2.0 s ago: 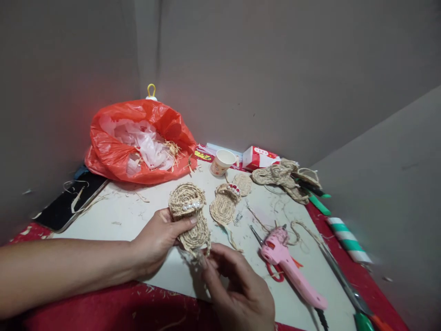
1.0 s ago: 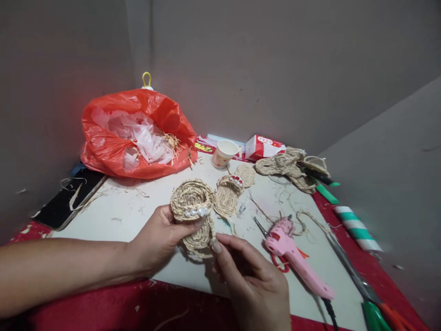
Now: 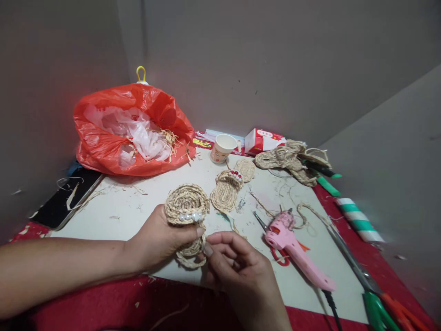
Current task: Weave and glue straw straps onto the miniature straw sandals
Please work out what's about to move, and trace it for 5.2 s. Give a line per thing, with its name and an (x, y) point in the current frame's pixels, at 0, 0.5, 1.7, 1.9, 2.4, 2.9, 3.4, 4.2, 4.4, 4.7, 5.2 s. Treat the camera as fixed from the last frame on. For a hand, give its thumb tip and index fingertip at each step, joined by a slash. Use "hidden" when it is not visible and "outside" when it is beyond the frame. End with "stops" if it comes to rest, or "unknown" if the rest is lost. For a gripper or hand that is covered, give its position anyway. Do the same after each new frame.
miniature straw sandal with white beads: (189, 224) (180, 222) (181, 228) (181, 228) (181, 223) (183, 224) (186, 224) (186, 226) (186, 226) (184, 225) (176, 209)
left hand: (206, 232)/(201, 221) (197, 228)/(201, 212) (196, 240)/(199, 225) (196, 240)/(198, 226) (195, 231)/(201, 210) (199, 235)/(204, 217) (201, 234)/(202, 216) (199, 243)/(201, 225) (200, 244)/(201, 226) (199, 241)/(199, 223) (194, 218)/(199, 202)
right hand: (203, 244)/(206, 245) (204, 264)/(195, 251) (201, 263)/(192, 259) (201, 264)/(192, 259) (213, 254)/(207, 251) (194, 246)/(200, 251) (197, 247)/(202, 249) (196, 245)/(204, 251) (195, 247)/(202, 253) (195, 245)/(201, 251) (222, 262)/(224, 263)

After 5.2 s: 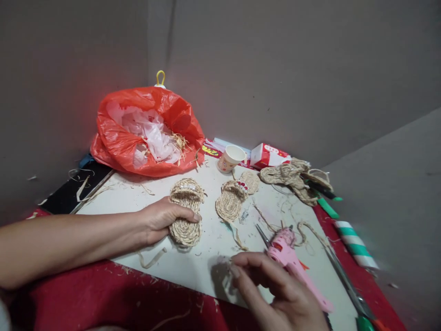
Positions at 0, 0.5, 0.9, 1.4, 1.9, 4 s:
miniature straw sandal with white beads: (186, 212) (184, 213) (184, 219) (183, 230) (186, 229) (195, 222)
pink hot glue gun: (293, 264) (293, 264) (293, 264) (293, 264) (293, 264) (261, 288)
left hand: (204, 223)/(208, 208) (198, 225)/(202, 206) (196, 233)/(198, 219) (198, 245)/(199, 234) (199, 243)/(202, 234) (208, 232)/(213, 225)
right hand: (230, 270)/(231, 271) (193, 258)/(182, 251) (186, 264)/(180, 261) (189, 281)/(181, 271) (289, 281)/(298, 261) (246, 293)/(227, 261)

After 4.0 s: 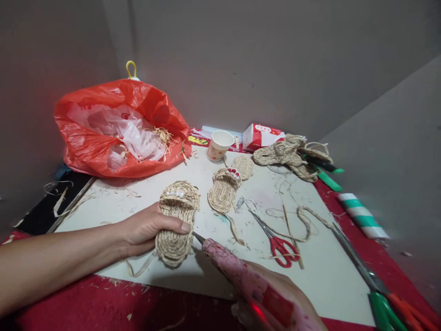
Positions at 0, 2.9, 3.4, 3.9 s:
miniature straw sandal with white beads: (176, 222) (174, 217) (168, 217) (173, 218)
pink hot glue gun: (254, 287) hidden (266, 281) (266, 281)
left hand: (192, 231)/(197, 224) (192, 226)/(191, 217) (190, 224)/(188, 211) (188, 228)/(189, 214)

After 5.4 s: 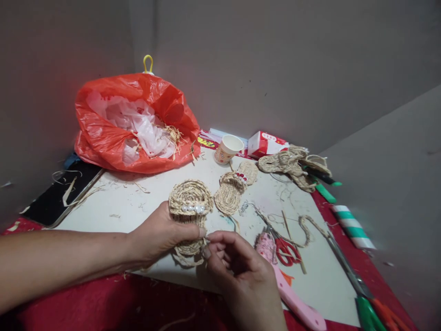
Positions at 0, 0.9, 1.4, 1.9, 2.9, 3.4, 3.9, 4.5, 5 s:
miniature straw sandal with white beads: (189, 222) (193, 227) (187, 221) (187, 217) (195, 223) (193, 227) (194, 225) (196, 228) (223, 214)
left hand: (209, 234)/(209, 215) (211, 243)/(217, 216) (205, 230)/(215, 218) (199, 223)/(208, 215) (198, 199)/(211, 215) unknown
right hand: (205, 247)/(205, 243) (201, 244)/(205, 252) (217, 231)/(208, 228) (206, 259)/(192, 248) (217, 270)/(205, 267) (207, 267)/(199, 265) (200, 268)/(194, 261) (217, 231)/(210, 237) (233, 218)/(226, 233)

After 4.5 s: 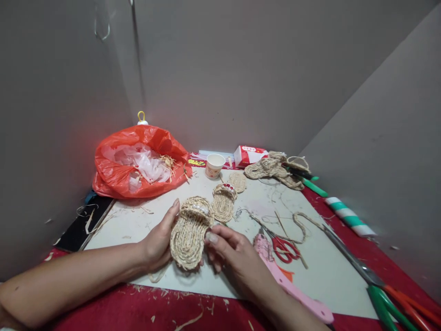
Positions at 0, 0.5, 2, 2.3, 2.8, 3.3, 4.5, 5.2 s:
miniature straw sandal with white beads: (191, 233) (212, 219) (209, 220) (208, 220) (210, 219) (211, 218) (206, 221) (212, 218)
left hand: (182, 200)/(214, 226) (182, 198)/(184, 197) (197, 239)/(197, 247) (200, 238)/(196, 248) (200, 242)/(200, 246) (195, 242)/(204, 243) (200, 248)/(202, 259) (197, 242)/(203, 234)
right hand: (207, 233)/(206, 241) (218, 221)/(218, 236) (207, 229)/(206, 243) (204, 232)/(206, 240) (208, 230)/(209, 237) (209, 229)/(211, 237) (203, 235)/(203, 242) (213, 228)/(213, 239)

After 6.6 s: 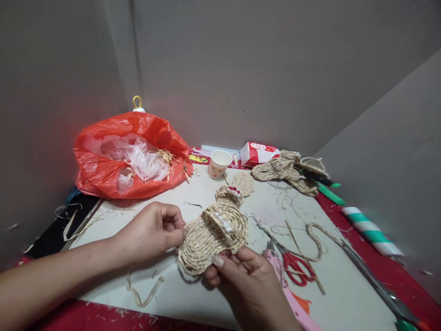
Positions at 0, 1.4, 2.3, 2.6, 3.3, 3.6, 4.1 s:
miniature straw sandal with white beads: (212, 237) (210, 238) (207, 242) (206, 246) (206, 243) (210, 237) (213, 238)
left hand: (185, 236)/(181, 238) (189, 232)/(182, 231) (188, 236)/(182, 229) (188, 238)/(181, 233) (190, 224)/(184, 231) (188, 227)/(196, 223) (201, 254)/(216, 249)
right hand: (210, 255)/(215, 261) (209, 258)/(209, 258) (210, 257)/(210, 263) (208, 262)/(212, 268) (213, 254)/(214, 263) (219, 246)/(221, 256) (220, 249)/(215, 253)

